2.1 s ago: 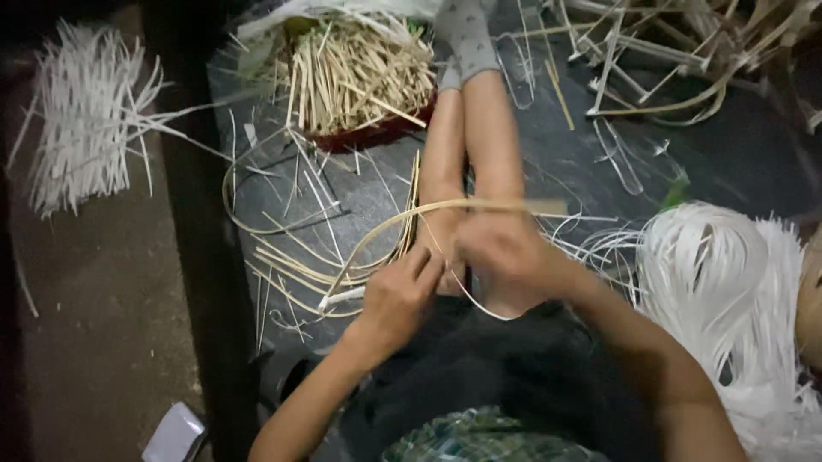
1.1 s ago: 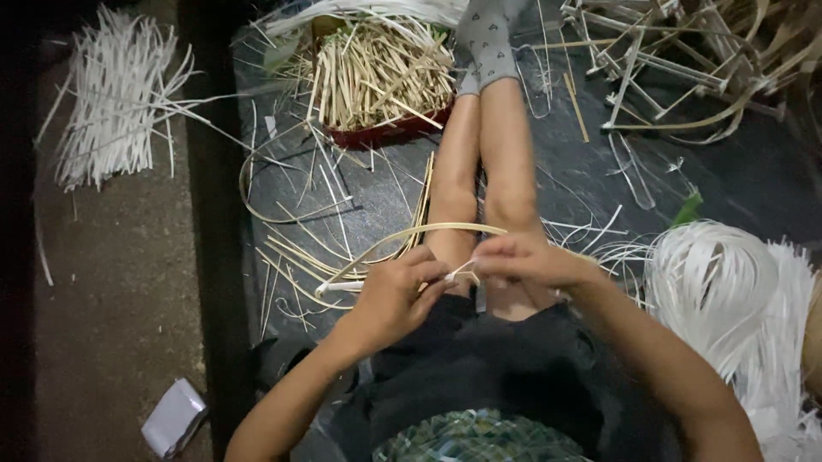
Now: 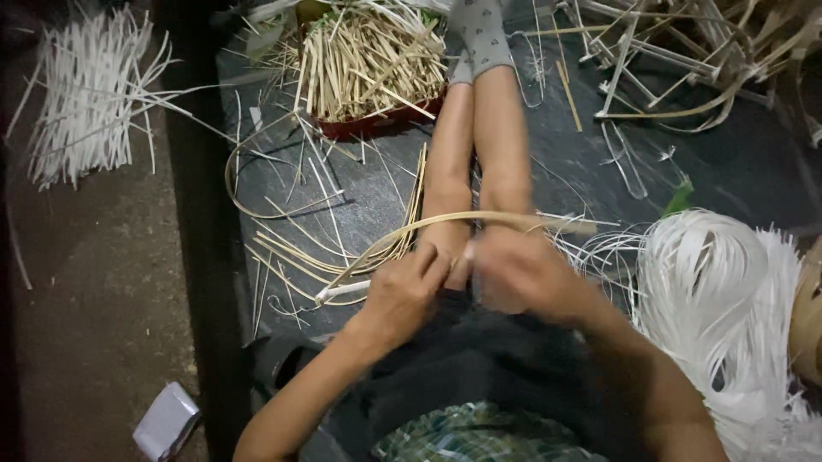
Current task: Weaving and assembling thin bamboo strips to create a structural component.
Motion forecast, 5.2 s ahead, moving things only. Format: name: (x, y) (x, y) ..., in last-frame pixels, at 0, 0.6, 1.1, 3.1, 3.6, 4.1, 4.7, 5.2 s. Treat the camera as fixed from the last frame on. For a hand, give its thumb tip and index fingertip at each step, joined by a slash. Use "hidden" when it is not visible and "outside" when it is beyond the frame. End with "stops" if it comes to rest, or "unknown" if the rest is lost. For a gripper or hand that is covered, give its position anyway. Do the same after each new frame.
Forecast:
curved bamboo strip frame: (430, 219) (430, 229) (432, 231) (414, 213) (423, 219) (411, 235) (414, 227) (378, 314)
white binding strip: (465, 257) (468, 250) (471, 257) (486, 265) (497, 261) (522, 267) (534, 248) (520, 259)
left hand: (438, 281)/(443, 258) (446, 291)/(453, 274) (455, 292)/(454, 280) (461, 251)/(467, 252) (483, 256)/(488, 260) (527, 257)/(530, 258) (486, 179)/(484, 162) (470, 202)/(484, 185)
right hand: (477, 257)/(463, 262) (482, 228)/(476, 246) (485, 238)/(481, 252) unknown

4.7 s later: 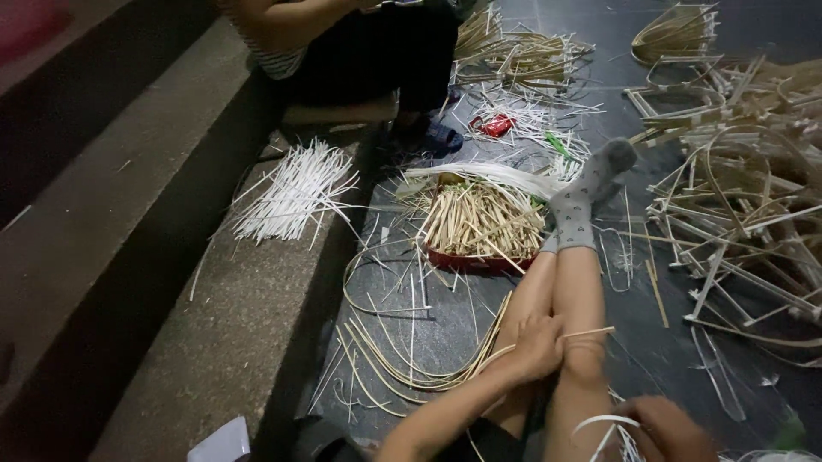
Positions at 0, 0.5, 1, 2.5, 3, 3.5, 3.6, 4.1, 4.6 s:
curved bamboo strip frame: (485, 363) (439, 427) (465, 397) (403, 428) (406, 427) (412, 424) (412, 422) (413, 426) (409, 436)
white binding strip: (604, 421) (587, 427) hidden (553, 400) (557, 394) (568, 393) (558, 391) (593, 435) (603, 456)
left hand: (562, 339)/(563, 324) (545, 348)/(561, 338) (516, 378)/(530, 367) (537, 443)/(543, 432) (536, 448)/(539, 440) (540, 454)/(552, 441) (540, 454)/(554, 439) (534, 453)/(561, 437) (542, 456)/(566, 439)
right hand: (624, 421)/(621, 408) (593, 416)/(587, 407) unknown

